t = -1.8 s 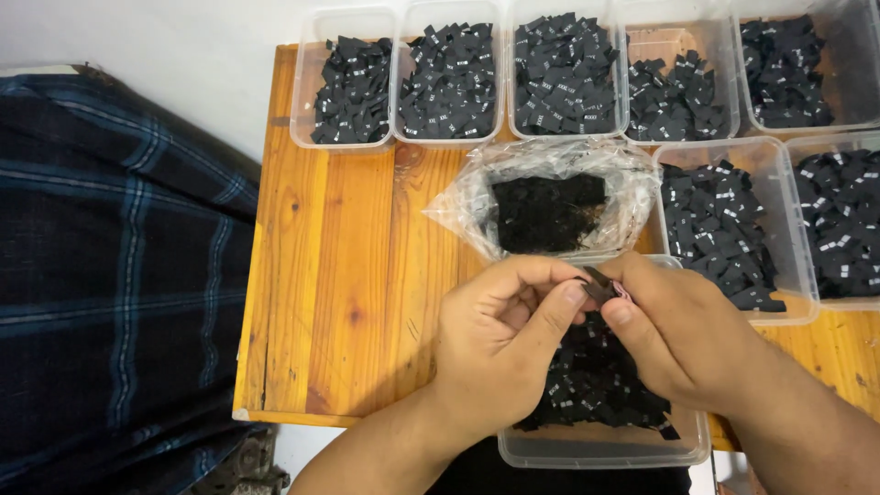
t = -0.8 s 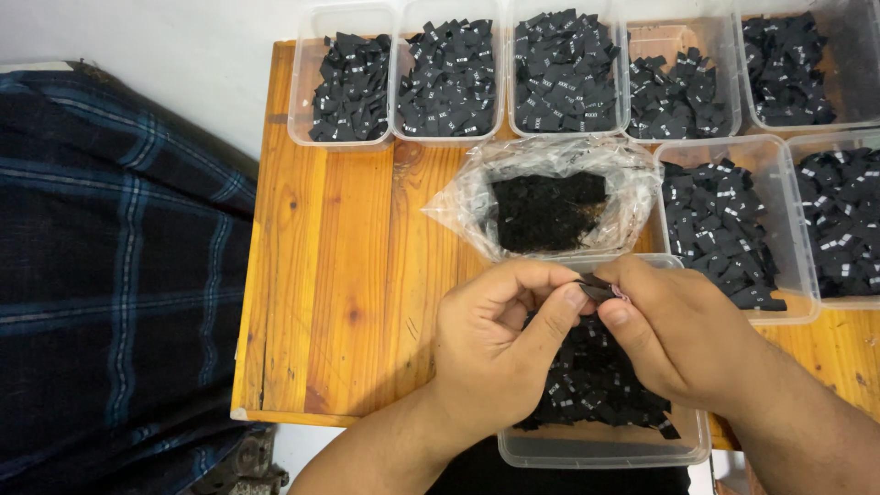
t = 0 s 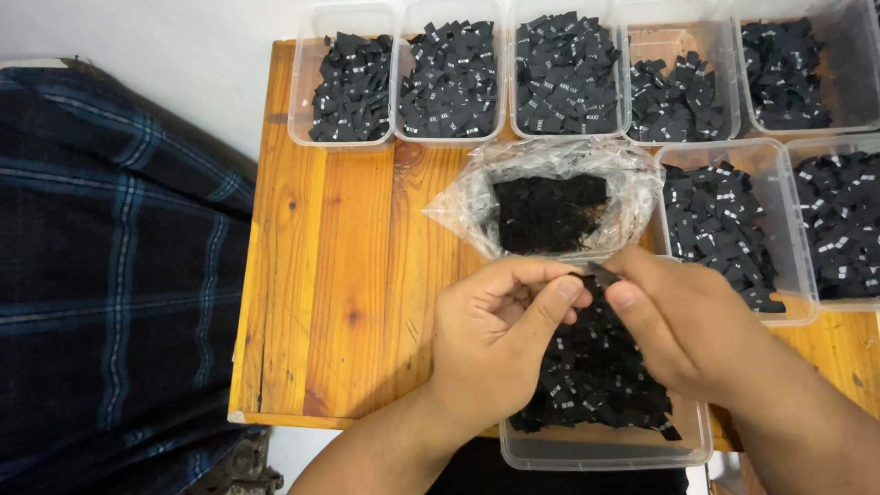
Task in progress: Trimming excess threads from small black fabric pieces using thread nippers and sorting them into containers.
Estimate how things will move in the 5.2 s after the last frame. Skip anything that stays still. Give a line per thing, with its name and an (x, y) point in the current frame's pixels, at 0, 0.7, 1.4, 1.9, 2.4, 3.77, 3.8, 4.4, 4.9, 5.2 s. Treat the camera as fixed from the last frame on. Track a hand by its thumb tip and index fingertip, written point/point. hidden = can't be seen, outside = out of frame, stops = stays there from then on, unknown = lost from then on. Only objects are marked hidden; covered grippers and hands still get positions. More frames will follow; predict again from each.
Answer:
pink thread nippers: (613, 278) (629, 245) (622, 279) (615, 287) (612, 289) (677, 251) (679, 251) (672, 250) (619, 318) (610, 333)
black fabric size label (XXXL): (582, 279) (547, 254) (566, 265) (576, 279) (575, 281) (566, 261) (566, 262) (559, 258) hidden hidden
left hand: (572, 286)/(577, 277) (524, 258)/(553, 237) (566, 275)/(570, 265) (574, 286)/(580, 279) (578, 287)/(578, 287) (533, 259)/(574, 248) (531, 257)/(575, 249) (551, 262)/(567, 241) (554, 122)/(567, 80) (526, 97)/(555, 65)
right hand: (619, 291)/(616, 306) (616, 259)/(608, 214) (613, 293)/(598, 265) (607, 303)/(597, 274) (607, 304)/(592, 288) (685, 263)/(651, 261) (688, 263)/(653, 262) (672, 263)/(650, 254) (588, 348)/(585, 277) (578, 365)/(569, 294)

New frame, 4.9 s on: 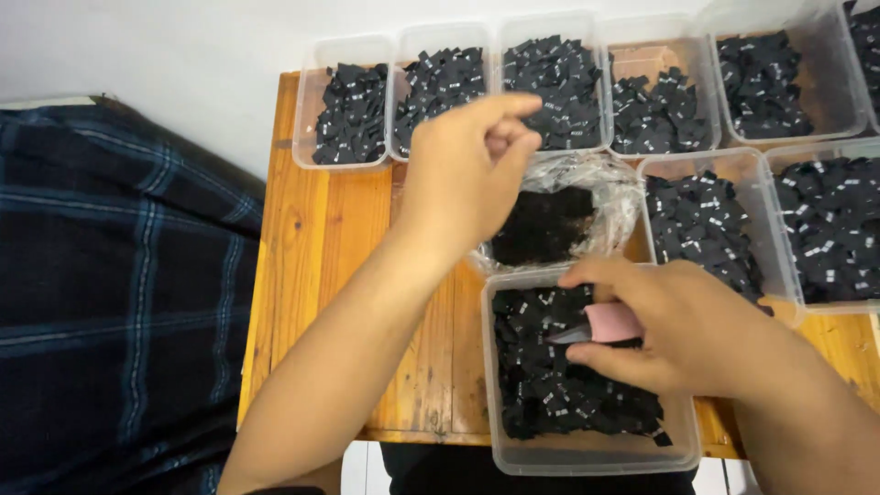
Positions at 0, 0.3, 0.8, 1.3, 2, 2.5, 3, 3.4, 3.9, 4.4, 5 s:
pink thread nippers: (605, 325) (596, 339) (597, 342) (611, 284) (664, 228) (677, 231) (673, 235) (675, 272) (667, 280) (662, 283) (656, 279)
left hand: (532, 141)/(543, 103) (509, 118)/(535, 89) (501, 116)/(533, 87) (593, 289)/(580, 281) (554, 280)/(551, 279) (516, 321)/(519, 329) (517, 320)/(525, 325) (564, 293)/(550, 310) (588, 261)/(565, 294) (581, 241)/(557, 272) (594, 262)/(593, 256)
right hand: (577, 355)/(572, 286) (567, 371)/(556, 302) (572, 365)/(556, 310) (594, 284)/(601, 264) (626, 235)/(653, 201) (630, 227)/(666, 198) (627, 233)/(659, 205) (615, 286)/(622, 262) (614, 287)/(614, 269) (609, 291)/(620, 290) (606, 282)/(610, 277)

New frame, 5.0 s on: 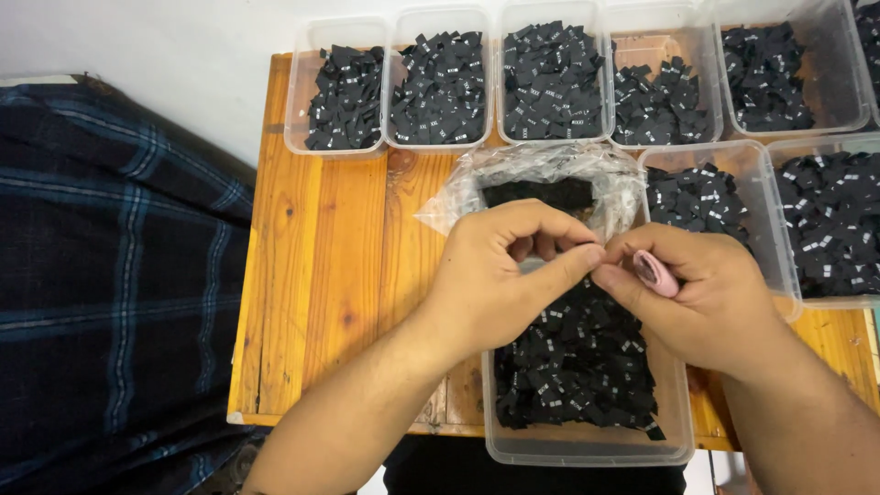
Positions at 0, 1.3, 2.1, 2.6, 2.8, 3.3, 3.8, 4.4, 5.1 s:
pink thread nippers: (655, 272) (641, 258) (632, 255) (631, 256) (630, 256) (631, 257) (630, 257) (629, 254) (635, 244)
black fabric size label (XXL): (600, 256) (588, 226) (587, 238) (587, 239) (588, 239) (588, 239) (586, 240) (581, 234) (547, 208)
left hand: (594, 253)/(593, 248) (583, 238)/(587, 216) (581, 242)/(582, 234) (580, 245)/(582, 236) (580, 247)/(582, 238) (580, 248)/(582, 238) (582, 247)/(581, 238) (576, 243)/(584, 230) (545, 213)/(545, 203)
right hand: (604, 275)/(609, 270) (629, 278)/(626, 236) (626, 269)/(620, 244) (625, 271)/(618, 245) (624, 272)/(617, 247) (624, 272)/(616, 249) (624, 269)/(616, 251) (624, 266)/(621, 249) (614, 252)/(626, 215)

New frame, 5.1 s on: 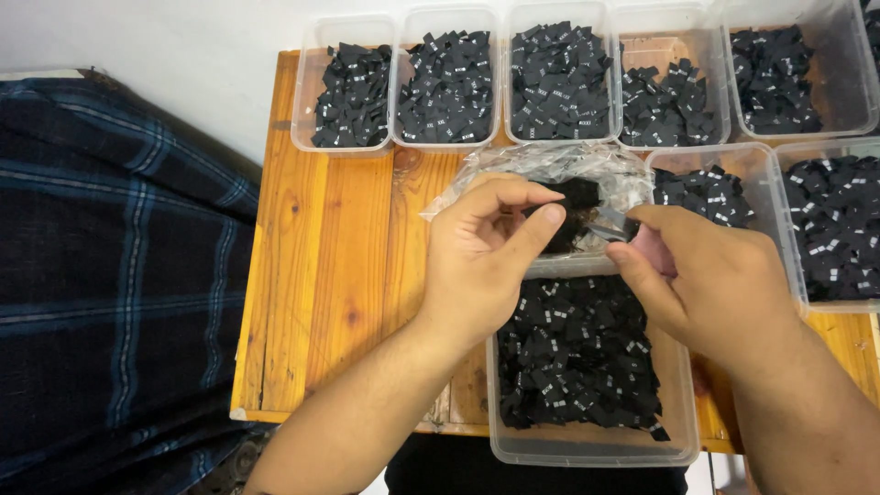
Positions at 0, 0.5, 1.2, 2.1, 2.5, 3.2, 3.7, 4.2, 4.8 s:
pink thread nippers: (643, 243) (684, 258) (661, 271) (673, 266) (676, 264) (646, 253) (634, 261) stops
black fabric size label (XXL): (557, 205) (582, 228) (606, 251) (609, 263) (613, 279) (588, 235) (584, 237) stops
left hand: (555, 210)/(556, 200) (589, 243)/(590, 225) (600, 258)/(594, 252) (600, 268)/(606, 262) (609, 286)/(610, 278) (585, 244)/(589, 239) (581, 246)/(583, 243) (583, 247)/(586, 250) (583, 248)/(584, 251)
right hand: (622, 251)/(635, 214) (636, 252)/(641, 232) (605, 267)/(617, 264) (619, 269)/(622, 259) (624, 279)/(626, 279) (655, 258)/(611, 246) (636, 273)/(615, 251) (631, 274)/(609, 254) (632, 273)/(610, 265)

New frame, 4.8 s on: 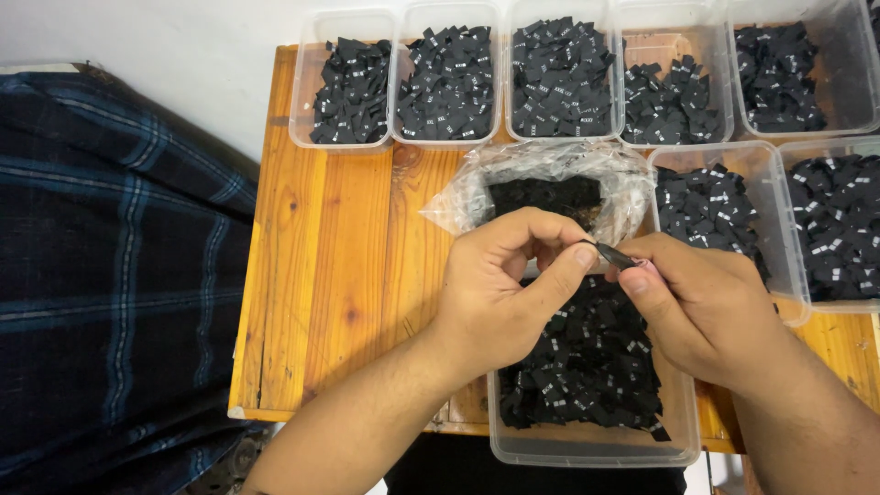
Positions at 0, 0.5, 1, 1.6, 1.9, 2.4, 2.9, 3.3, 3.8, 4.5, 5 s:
pink thread nippers: (634, 263) (638, 262) (638, 262) (637, 266) (636, 266) (642, 264) (646, 261) (643, 257) (641, 257) (673, 267) (713, 239)
black fabric size label (XXL): (586, 242) (587, 241) (590, 245) (594, 252) (593, 251) (594, 249) (562, 217) (571, 235) (574, 230) (598, 255) (626, 252)
left hand: (587, 248)/(587, 251) (585, 246)/(588, 253) (588, 252)/(594, 255) (593, 257)/(597, 260) (592, 256)/(595, 263) (590, 252)/(595, 258) (558, 226)/(579, 200) (565, 238)/(586, 236) (564, 241)/(591, 218) (584, 263)/(604, 202) (567, 240)/(560, 239)
right hand: (635, 273)/(612, 265) (639, 270)/(616, 264) (638, 273)/(615, 260) (637, 275)/(615, 261) (636, 278)/(615, 267) (642, 273)/(620, 264) (628, 275)/(627, 216) (627, 266)/(614, 214) (629, 269)/(611, 205) (614, 261)/(615, 234) (654, 236)/(652, 247)

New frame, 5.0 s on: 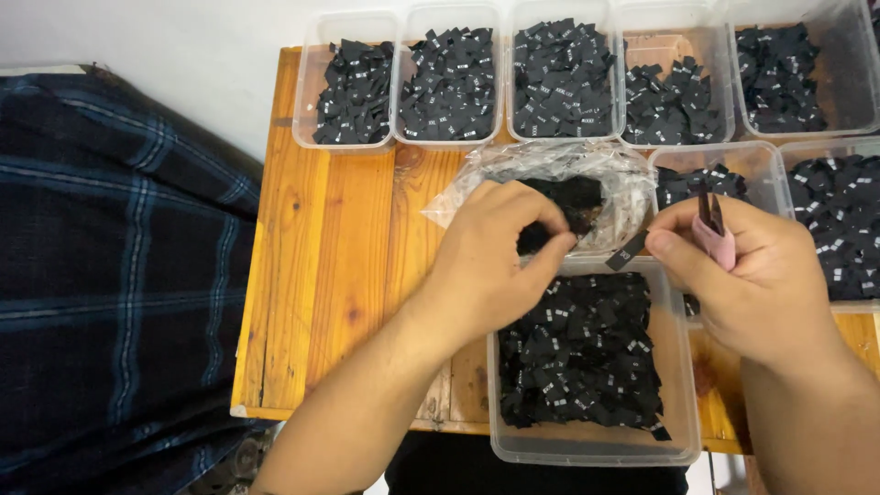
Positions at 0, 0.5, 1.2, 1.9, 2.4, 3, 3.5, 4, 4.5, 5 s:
pink thread nippers: (714, 238) (708, 240) (686, 267) (691, 275) (693, 273) (694, 272) (697, 272) (699, 270) (656, 269) (653, 277)
black fabric size label (XXL): (627, 252) (622, 250) (591, 262) (616, 263) (618, 267) (618, 270) (623, 278) (624, 275) (594, 246) (599, 255)
left hand: (568, 239)/(561, 238) (609, 292)/(603, 264) (588, 251)/(602, 235) (605, 264)/(590, 264) (611, 271)/(608, 265) (608, 272)/(617, 259) (619, 279)/(627, 267) (622, 282)/(619, 271) (591, 258)/(584, 238) (598, 262)/(592, 252)
right hand: (655, 235)/(653, 246) (651, 235)/(649, 241) (631, 270)/(626, 265) (628, 278)/(629, 268) (630, 276)/(633, 268) (629, 274)/(634, 274) (632, 280)/(635, 275) (634, 281)/(633, 273) (650, 281)/(633, 240) (638, 283)/(620, 257)

